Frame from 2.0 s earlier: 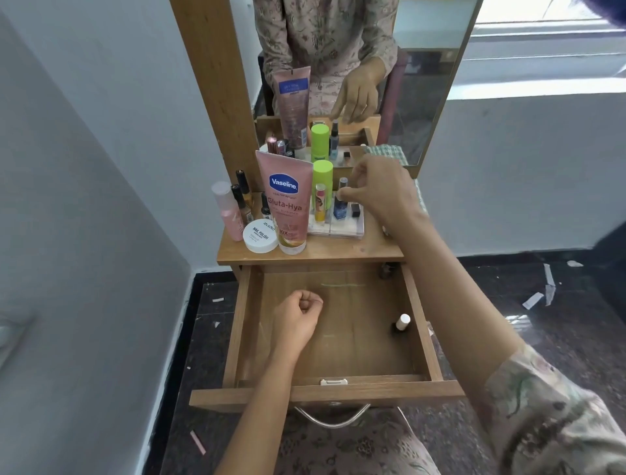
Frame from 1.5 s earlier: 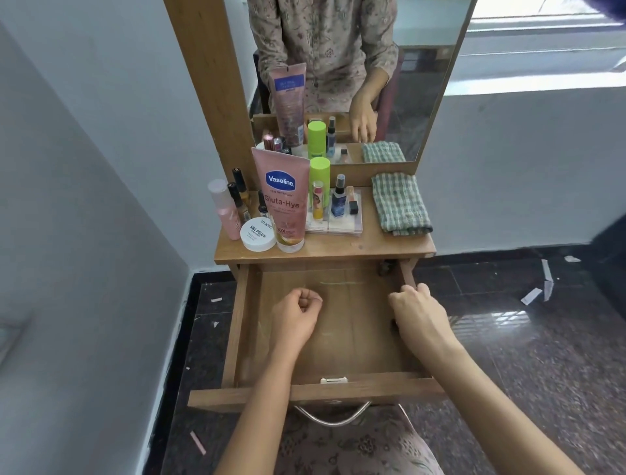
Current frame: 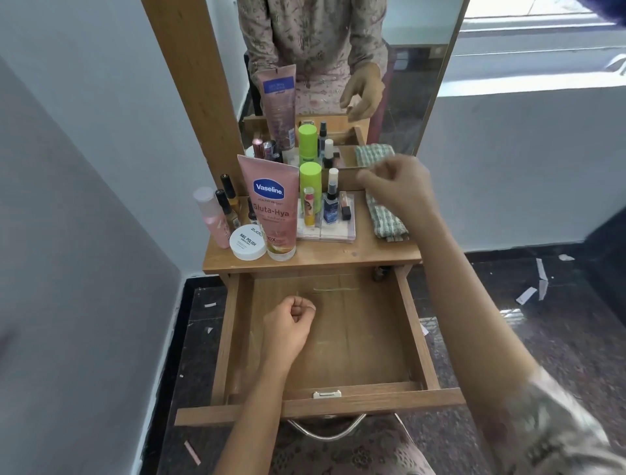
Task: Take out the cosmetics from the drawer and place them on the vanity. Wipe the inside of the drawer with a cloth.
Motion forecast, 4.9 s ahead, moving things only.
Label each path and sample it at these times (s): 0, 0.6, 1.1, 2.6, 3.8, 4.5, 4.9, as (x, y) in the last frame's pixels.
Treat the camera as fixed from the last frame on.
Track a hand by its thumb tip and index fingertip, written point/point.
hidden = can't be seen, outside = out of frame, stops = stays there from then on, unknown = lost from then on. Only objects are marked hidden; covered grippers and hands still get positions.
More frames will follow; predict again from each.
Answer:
small glass bottle with dark cap: (379, 273) (382, 271) (384, 270) (347, 212) stops
green checkered cloth: (387, 215) (387, 215) (387, 215) (387, 215) (330, 367) (323, 345) (309, 343)
left hand: (309, 304)/(311, 304) (310, 305)/(312, 305) (305, 311)/(306, 313) (311, 309)/(313, 310) (327, 304)/(322, 302) (291, 314)/(293, 308) (304, 297)/(312, 300)
right hand: (361, 174)/(364, 180) (381, 280)/(376, 268) (380, 278)/(378, 267) (367, 210)/(370, 190) (345, 354)/(342, 342) (357, 318)/(344, 304) (306, 346)/(320, 317)

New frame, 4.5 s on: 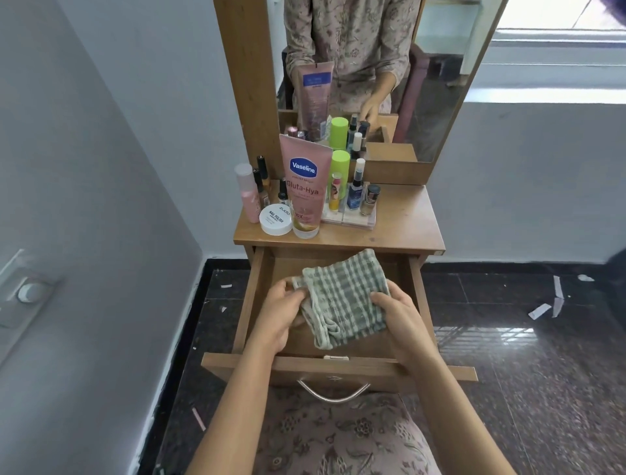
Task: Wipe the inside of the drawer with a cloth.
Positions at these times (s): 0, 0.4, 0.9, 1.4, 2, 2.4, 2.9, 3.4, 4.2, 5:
green checkered cloth: (342, 299) (336, 291) (364, 269) (319, 283) (324, 290) (312, 273) (300, 276) (282, 274) (301, 272) (377, 274)
left hand: (309, 287)/(311, 282) (323, 271)/(329, 277) (253, 284)/(256, 268) (247, 289)/(248, 267) (252, 292)/(253, 268) (254, 292)/(251, 267) (253, 292)/(250, 266) (253, 295)/(253, 265) (251, 294)/(257, 268) (250, 296)/(254, 272)
right hand: (370, 295)/(359, 281) (321, 314)/(336, 290) (383, 283)/(376, 284) (347, 285)/(337, 284) (348, 291)/(330, 286) (327, 282)/(310, 270) (316, 280)/(298, 271) (291, 271)/(286, 272) (305, 269)/(297, 258) (377, 274)/(381, 275)

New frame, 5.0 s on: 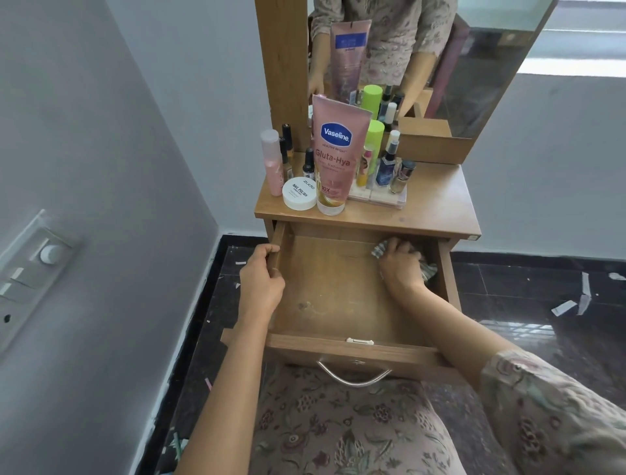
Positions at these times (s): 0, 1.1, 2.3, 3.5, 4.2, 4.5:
green checkered cloth: (401, 258) (374, 285) (373, 290) (428, 300) (344, 328) (341, 280)
right hand: (402, 257)/(406, 259) (398, 280)/(384, 273) (384, 293)/(374, 290) (408, 306)/(408, 302) (354, 329)/(330, 329) (365, 280)/(332, 276)

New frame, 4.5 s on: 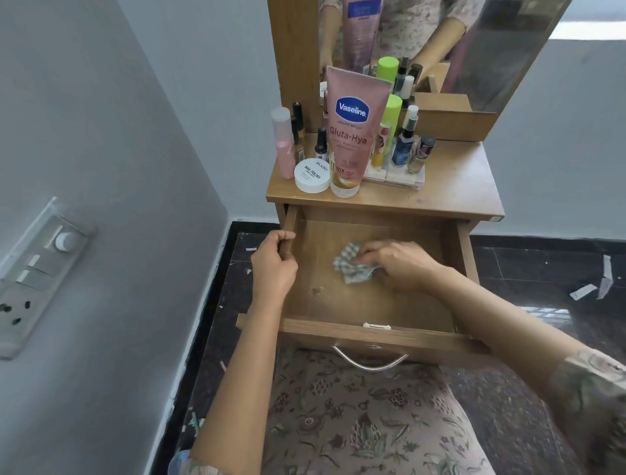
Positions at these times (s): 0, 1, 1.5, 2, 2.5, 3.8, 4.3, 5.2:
green checkered cloth: (356, 264) (313, 297) (337, 246) (307, 303) (376, 310) (424, 237) (349, 240) (309, 304)
right hand: (381, 264)/(347, 260) (340, 296)/(314, 303) (351, 255)/(335, 241) (328, 308)/(303, 314) (399, 315)/(377, 323) (418, 254)/(435, 229) (352, 256)/(345, 233) (333, 308)/(304, 313)

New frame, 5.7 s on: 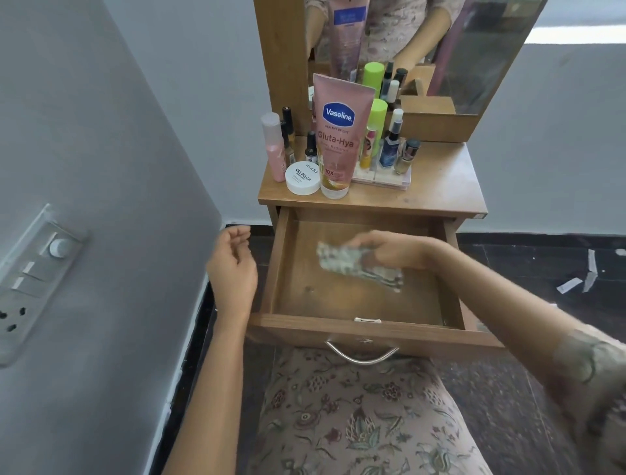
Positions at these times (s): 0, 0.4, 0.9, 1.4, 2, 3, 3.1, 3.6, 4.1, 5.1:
green checkered cloth: (356, 265) (277, 226) (284, 299) (424, 314) (426, 236) (443, 312) (416, 263) (361, 231) (303, 268) (434, 311)
left hand: (238, 242)/(249, 229) (217, 252)/(217, 247) (235, 246)/(238, 243) (258, 246)/(257, 244) (262, 244)/(259, 243) (270, 252)/(268, 254) (270, 253)/(270, 255) (266, 254)/(271, 258) stops
right hand: (369, 264)/(343, 262) (299, 248)/(284, 215) (317, 298)/(280, 306) (455, 304)/(427, 326) (447, 252)/(429, 236) (464, 298)/(436, 296) (440, 267)/(417, 262) (360, 244)/(354, 233) (326, 267)/(310, 261) (427, 301)/(423, 295)

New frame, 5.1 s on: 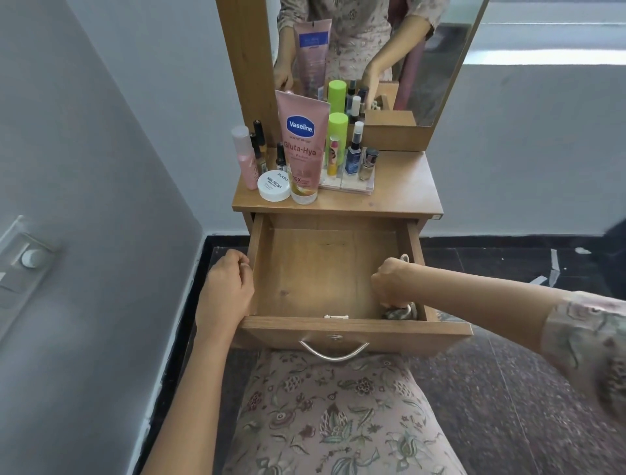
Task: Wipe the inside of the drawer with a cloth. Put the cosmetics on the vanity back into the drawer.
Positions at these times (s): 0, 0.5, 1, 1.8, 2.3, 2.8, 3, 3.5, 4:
green checkered cloth: (400, 307) (441, 297) (434, 223) (409, 164) (412, 170) stops
pink Vaseline tube: (302, 147) (302, 147) (302, 147) (302, 147) (302, 147) (302, 145) (306, 144) (301, 256) (278, 271)
left hand: (241, 261)/(246, 264) (240, 261)/(246, 263) (293, 251)/(293, 247) (302, 255)/(301, 251) (304, 249)/(305, 246) (288, 244)/(288, 239) (280, 243)/(282, 238) (233, 241)/(245, 237) (237, 244)/(248, 240)
right hand: (393, 297)/(389, 291) (433, 266)/(429, 290) (440, 219)/(429, 203) (392, 176)/(406, 157) (372, 163)/(380, 144) (301, 133)/(316, 125) (313, 124)/(321, 136) (311, 234)/(315, 242) (280, 250)/(287, 250)

